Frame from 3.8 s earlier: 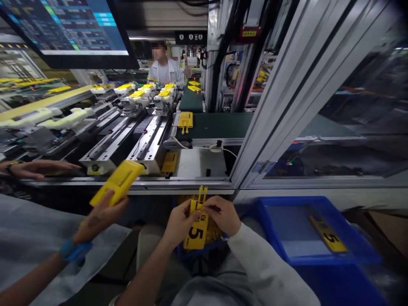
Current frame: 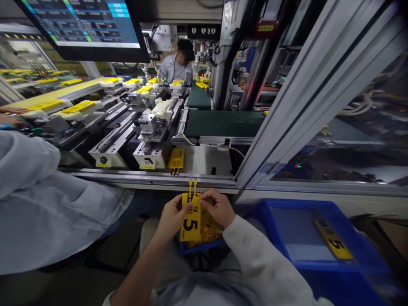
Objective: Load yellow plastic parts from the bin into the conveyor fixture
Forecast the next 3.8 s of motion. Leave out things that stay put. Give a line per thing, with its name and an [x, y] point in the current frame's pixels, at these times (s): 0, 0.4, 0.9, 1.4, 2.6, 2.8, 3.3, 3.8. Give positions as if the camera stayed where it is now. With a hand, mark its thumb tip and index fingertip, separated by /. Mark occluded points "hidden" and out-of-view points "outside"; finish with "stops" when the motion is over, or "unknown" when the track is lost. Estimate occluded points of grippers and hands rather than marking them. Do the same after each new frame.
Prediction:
yellow plastic housing marked 5: [191, 218] [191, 218] [198, 208] [195, 168] [198, 157] stops
yellow plastic housing marked 5: hidden hidden [260, 108] [260, 108] [260, 108] [239, 106] [275, 138] [218, 213]
small yellow plastic clip: hidden hidden hidden hidden hidden [207, 216] [217, 205] [219, 200]
left hand: [194, 204]/[193, 198] [196, 205]/[196, 197] [196, 195]/[197, 193] [186, 174]/[183, 164] [220, 132]/[217, 126] [223, 127]/[215, 117] [231, 153]/[235, 150] [213, 204]/[210, 195]
right hand: [201, 201]/[201, 199] [201, 200]/[199, 199] [200, 195]/[196, 192] [199, 173]/[197, 168] [195, 218]/[197, 215] [202, 209]/[202, 208] [217, 204]/[216, 202] [224, 200]/[222, 197]

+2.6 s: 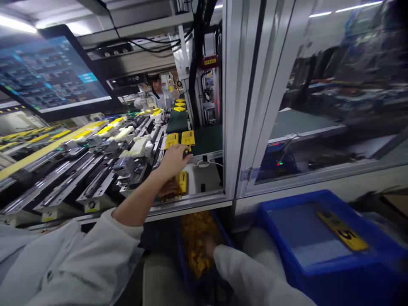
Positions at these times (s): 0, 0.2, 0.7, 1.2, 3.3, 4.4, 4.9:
yellow plastic housing marked 5: [187, 139] [190, 138] [204, 169] [192, 242] [172, 182] stops
yellow plastic housing marked 5: [171, 140] [171, 140] [171, 140] [171, 140] [171, 140] [187, 233] [174, 250]
small yellow plastic clip: hidden [207, 239] [212, 225] [205, 222] hidden hidden hidden
small yellow plastic clip: hidden hidden hidden hidden [204, 234] [204, 209] [195, 221]
left hand: [192, 155]/[189, 150] [196, 149]/[190, 140] [204, 173]/[207, 170] [201, 227]/[198, 218] [180, 185]/[182, 186] [193, 213]/[193, 208] [192, 228]/[193, 218]
right hand: [196, 244]/[198, 240] [200, 233]/[201, 230] [211, 224]/[212, 222] [209, 222]/[208, 219] [203, 234]/[207, 227] [207, 209]/[205, 207] [196, 222]/[195, 221]

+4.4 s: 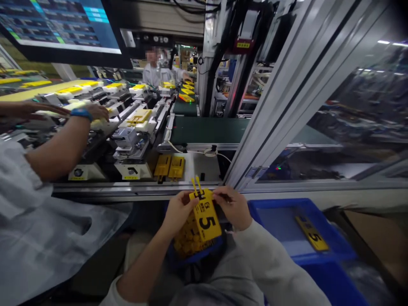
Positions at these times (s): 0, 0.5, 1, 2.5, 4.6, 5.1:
yellow plastic housing marked 5: [205, 215] [199, 231] [195, 207] [175, 164] hidden hidden
small yellow plastic clip: [212, 196] [200, 206] hidden hidden hidden hidden
left hand: [199, 198]/[196, 194] [196, 212]/[196, 203] [191, 202]/[193, 203] [177, 204]/[174, 190] [198, 175]/[194, 177] [197, 176]/[193, 178]
right hand: [215, 196]/[213, 194] [201, 207]/[200, 206] [197, 204]/[194, 200] [173, 163]/[172, 162] unknown

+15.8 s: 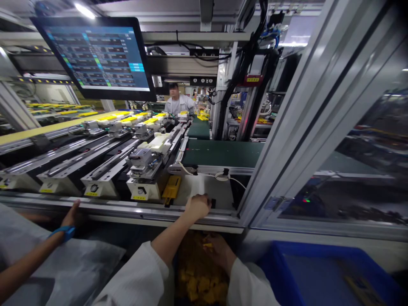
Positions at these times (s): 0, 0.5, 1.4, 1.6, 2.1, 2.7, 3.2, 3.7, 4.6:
small yellow plastic clip: [207, 246] [206, 242] [208, 241] [208, 241] [206, 240] [204, 246] [196, 246] [197, 251] [207, 241]
left hand: [209, 201]/[206, 202] [210, 202]/[206, 203] [209, 202]/[206, 202] [209, 202]/[206, 202] [209, 202]/[206, 203] [209, 202]/[206, 203] [210, 202]/[207, 202] [210, 202]/[206, 202] [234, 164]/[223, 152]
right hand: [204, 241]/[205, 234] [206, 238]/[204, 234] [208, 233]/[205, 232] [208, 234]/[206, 232] [205, 242]/[204, 233] [201, 246]/[202, 241] [195, 255]/[198, 246] [195, 254]/[196, 248] [204, 244]/[205, 240]

